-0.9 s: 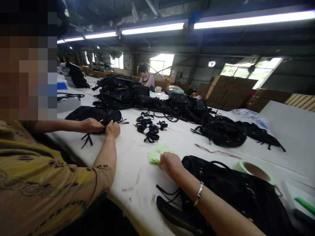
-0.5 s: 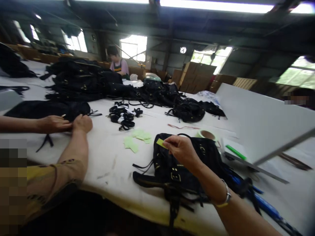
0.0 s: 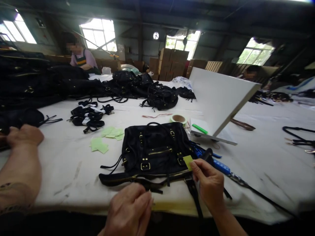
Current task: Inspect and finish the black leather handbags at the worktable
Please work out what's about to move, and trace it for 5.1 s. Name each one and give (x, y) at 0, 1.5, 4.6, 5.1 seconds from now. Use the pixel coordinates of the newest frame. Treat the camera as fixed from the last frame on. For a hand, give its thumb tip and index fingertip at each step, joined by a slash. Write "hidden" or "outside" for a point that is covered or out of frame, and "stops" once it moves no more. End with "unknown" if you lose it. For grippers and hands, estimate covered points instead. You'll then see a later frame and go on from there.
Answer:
black leather handbag: (155, 152) (162, 153) hidden hidden
left hand: (136, 177)/(136, 175) (157, 144)/(156, 149) unknown
right hand: (191, 163)/(190, 164) (185, 168)/(180, 170) unknown

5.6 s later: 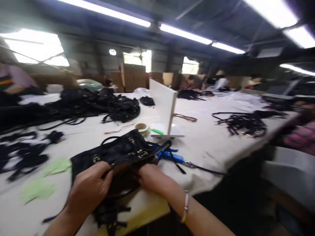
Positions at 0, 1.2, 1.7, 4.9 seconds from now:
black leather handbag: (116, 167) (111, 168) (109, 173) hidden
left hand: (115, 167)/(112, 170) (104, 177)/(104, 181) (95, 185)/(95, 190) unknown
right hand: (139, 176)/(140, 171) (134, 176)/(133, 176) (151, 174)/(148, 173) (72, 119)/(78, 118)

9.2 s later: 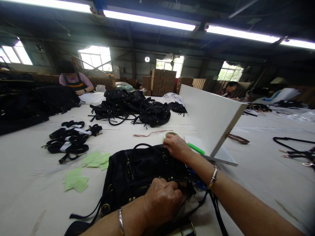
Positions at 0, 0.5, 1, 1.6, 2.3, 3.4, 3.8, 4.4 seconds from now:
thin plastic tag fastener: hidden (164, 142) (179, 151) (176, 168) hidden hidden hidden hidden
left hand: (175, 199)/(173, 202) (174, 200)/(172, 201) (174, 198)/(172, 202) (174, 198)/(172, 202) (176, 198)/(173, 202) (176, 193)/(174, 199) (176, 195)/(171, 202) (179, 194)/(173, 200)
right hand: (165, 146)/(164, 148) (164, 135)/(167, 139) (175, 146)/(180, 148) (183, 152)/(190, 159) (171, 160)/(168, 161) (194, 193)/(192, 199) (192, 190)/(189, 197) (186, 187)/(186, 196)

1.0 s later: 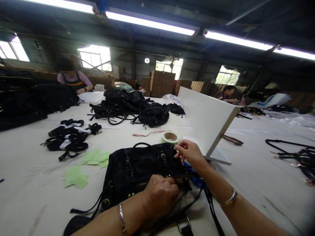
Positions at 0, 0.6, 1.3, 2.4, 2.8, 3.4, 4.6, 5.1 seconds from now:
black leather handbag: (143, 177) (143, 177) (142, 177) (147, 178) (147, 176) (147, 176) (146, 175) (148, 169)
thin plastic tag fastener: (177, 149) (174, 166) hidden hidden hidden hidden hidden hidden
left hand: (172, 194)/(170, 197) (171, 194)/(170, 197) (173, 194)/(171, 197) (174, 189)/(172, 195) (174, 191)/(169, 198) (176, 190)/(171, 195) (174, 187)/(173, 189) (173, 191)/(169, 187)
right hand: (174, 145)/(178, 147) (181, 151)/(187, 157) (170, 158)/(167, 159) (191, 189)/(189, 194) (189, 187)/(186, 193) (183, 183)/(183, 192) (181, 184)/(180, 189) unknown

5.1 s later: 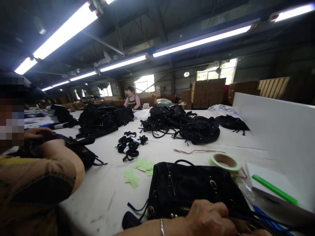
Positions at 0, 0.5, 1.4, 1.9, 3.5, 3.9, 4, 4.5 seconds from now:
black leather handbag: (194, 195) (197, 207) (197, 212) (196, 211) (195, 206) stops
left hand: outside outside outside outside/(197, 228) outside (157, 219)/(163, 218) (154, 215)/(159, 215) (157, 217)/(160, 216)

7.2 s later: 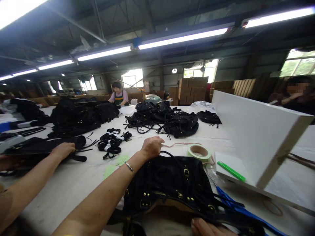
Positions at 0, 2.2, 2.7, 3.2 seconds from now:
bundled black shoulder strap: hidden (104, 139) (97, 135) (117, 173)
left hand: (161, 144)/(163, 142) (107, 139)/(105, 138) (103, 126)/(103, 125) (120, 148)/(122, 146)

